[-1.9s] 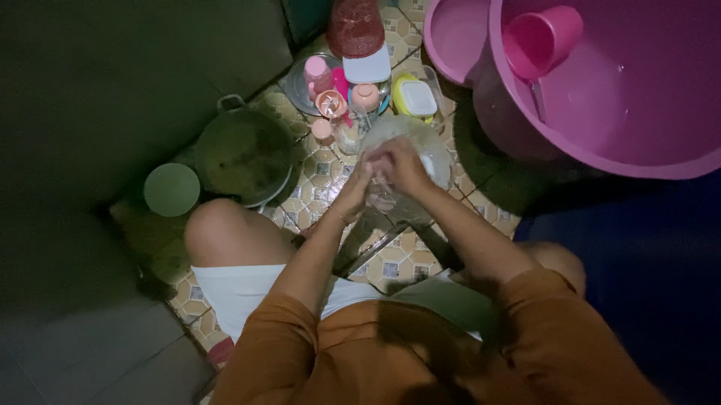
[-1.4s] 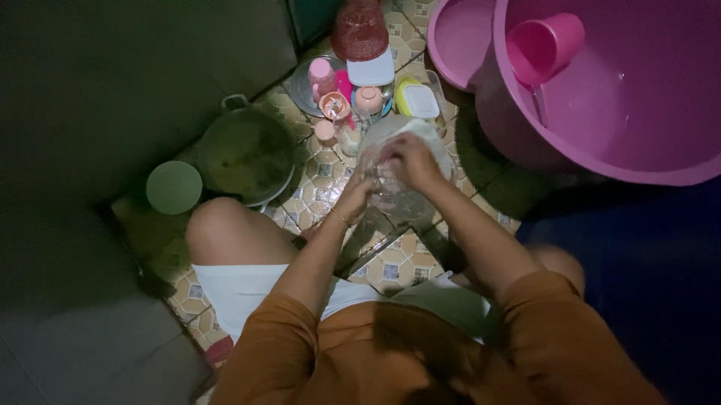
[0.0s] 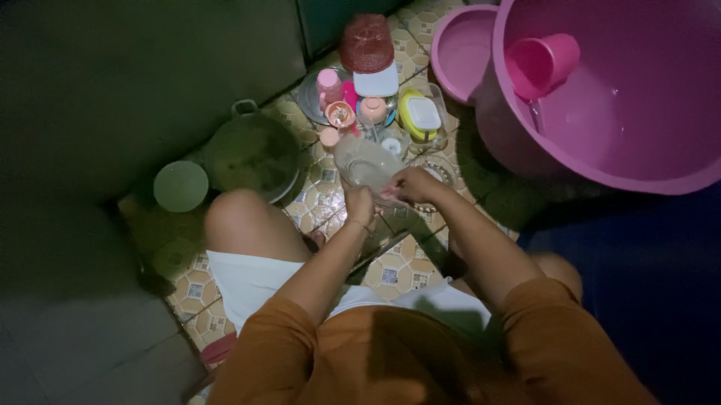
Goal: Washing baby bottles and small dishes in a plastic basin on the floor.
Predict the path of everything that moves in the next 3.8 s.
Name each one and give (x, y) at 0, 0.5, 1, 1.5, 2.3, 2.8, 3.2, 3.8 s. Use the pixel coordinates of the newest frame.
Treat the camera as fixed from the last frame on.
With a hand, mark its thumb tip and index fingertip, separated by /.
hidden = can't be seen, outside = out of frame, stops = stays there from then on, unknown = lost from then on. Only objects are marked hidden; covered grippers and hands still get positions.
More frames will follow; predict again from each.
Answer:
clear glass plate: (371, 171) (387, 159) (389, 157) (392, 163) (378, 158) (381, 163) (393, 174) (401, 174)
small pink dish sponge: (391, 190) (387, 180) (394, 171) (403, 165) (381, 183) (391, 173) (387, 174) (404, 172)
left hand: (369, 190)/(348, 166) (377, 181)/(359, 151) (374, 185)/(361, 144) (378, 189)/(364, 148) (363, 189)/(358, 155) (369, 189)/(358, 148) (376, 191)/(363, 154) (382, 190)/(370, 156)
right hand: (396, 194)/(391, 191) (394, 182)/(386, 174) (398, 174)/(399, 169) (398, 171)/(404, 170) (388, 186)/(387, 183) (394, 179)/(393, 173) (389, 173)/(386, 169) (399, 172)/(405, 170)

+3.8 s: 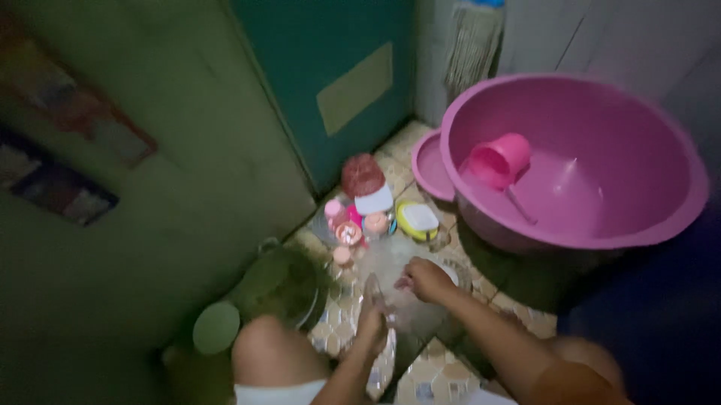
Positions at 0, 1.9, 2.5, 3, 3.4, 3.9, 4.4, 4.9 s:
clear glass plate: (401, 285) (401, 280) (396, 292) (398, 293) (392, 289) (388, 296) stops
small pink dish sponge: (403, 282) hidden (396, 302) (406, 297) (406, 311) (404, 310) (404, 298) (399, 293)
left hand: (388, 303)/(372, 276) (395, 317)/(381, 293) (386, 323)/(369, 288) (388, 330)/(372, 290) (382, 322)/(365, 286) (378, 330)/(362, 292) (381, 333)/(364, 293) (381, 333)/(369, 299)
right hand: (398, 283)/(404, 281) (403, 294)/(401, 300) (396, 304)/(399, 301) (406, 300)/(405, 294) (407, 311)/(402, 306) (401, 312)/(404, 308) (401, 307)/(405, 300) (402, 302)/(405, 296)

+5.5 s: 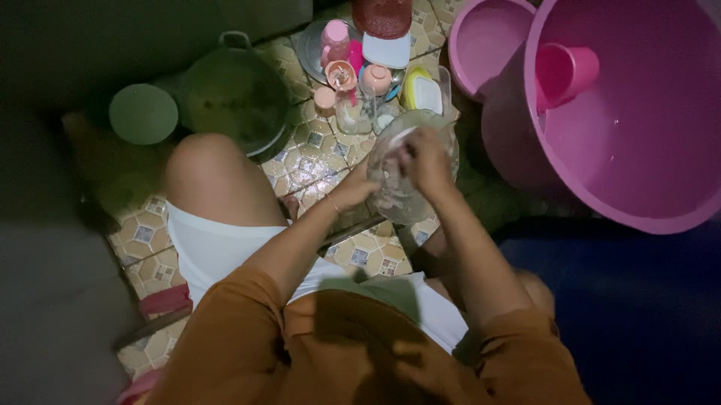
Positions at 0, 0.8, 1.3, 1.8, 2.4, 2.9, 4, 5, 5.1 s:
clear glass plate: (411, 166) (400, 142) (400, 141) (398, 140) (406, 139) (414, 163) (417, 174) stops
small pink dish sponge: (402, 154) (404, 163) (393, 163) (392, 163) (385, 161) (408, 141) (411, 152) (429, 143) (405, 148)
left hand: (379, 184)/(386, 146) (370, 169)/(371, 125) (370, 167)/(373, 118) (369, 164)/(367, 119) (374, 169)/(373, 120) (383, 181)/(388, 138) (382, 192)/(385, 146) stops
right hand: (407, 153)/(410, 150) (398, 168)/(404, 161) (391, 168)/(391, 158) (387, 168)/(391, 160) (386, 174)/(379, 154) (409, 143)/(413, 121) (420, 150)/(420, 135) (437, 140)/(444, 123) (411, 147)/(419, 140)

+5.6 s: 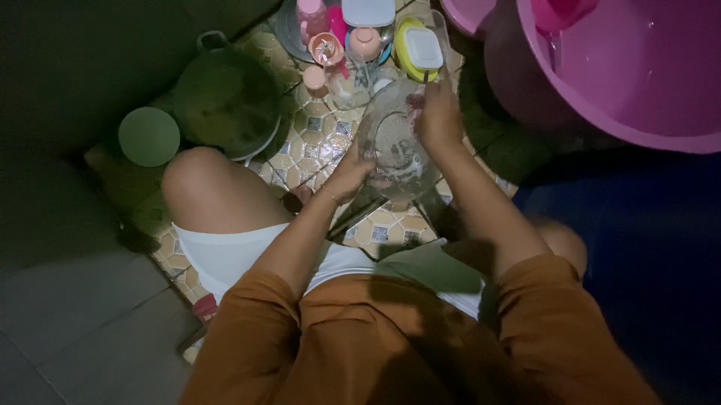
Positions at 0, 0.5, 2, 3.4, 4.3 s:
clear glass plate: (402, 139) (383, 120) (387, 122) (378, 120) (410, 93)
small pink dish sponge: (416, 104) (364, 137) (363, 136) (401, 88) hidden
left hand: (375, 168)/(368, 114) (359, 155)/(345, 102) (360, 153)/(351, 104) (352, 154)/(350, 113) (362, 131)/(367, 116)
right hand: (422, 106)/(422, 85) (369, 146)/(362, 133) (367, 146)/(362, 134) (402, 88)/(400, 90) (395, 145)/(391, 132)

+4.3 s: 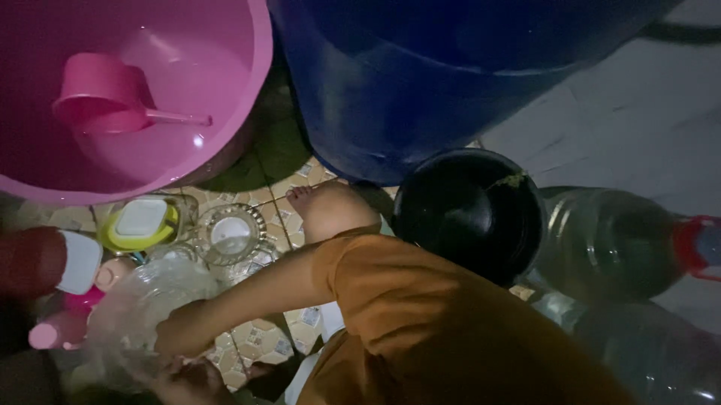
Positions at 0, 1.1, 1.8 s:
clear glass plate: (152, 324) (176, 349) (185, 342)
small pink dish sponge: hidden (137, 359) (157, 336)
left hand: (172, 388)/(161, 376) (195, 392)/(142, 385) (204, 382)/(149, 372)
right hand: (192, 363)/(179, 363) (151, 357)/(142, 362) (161, 334)/(158, 332)

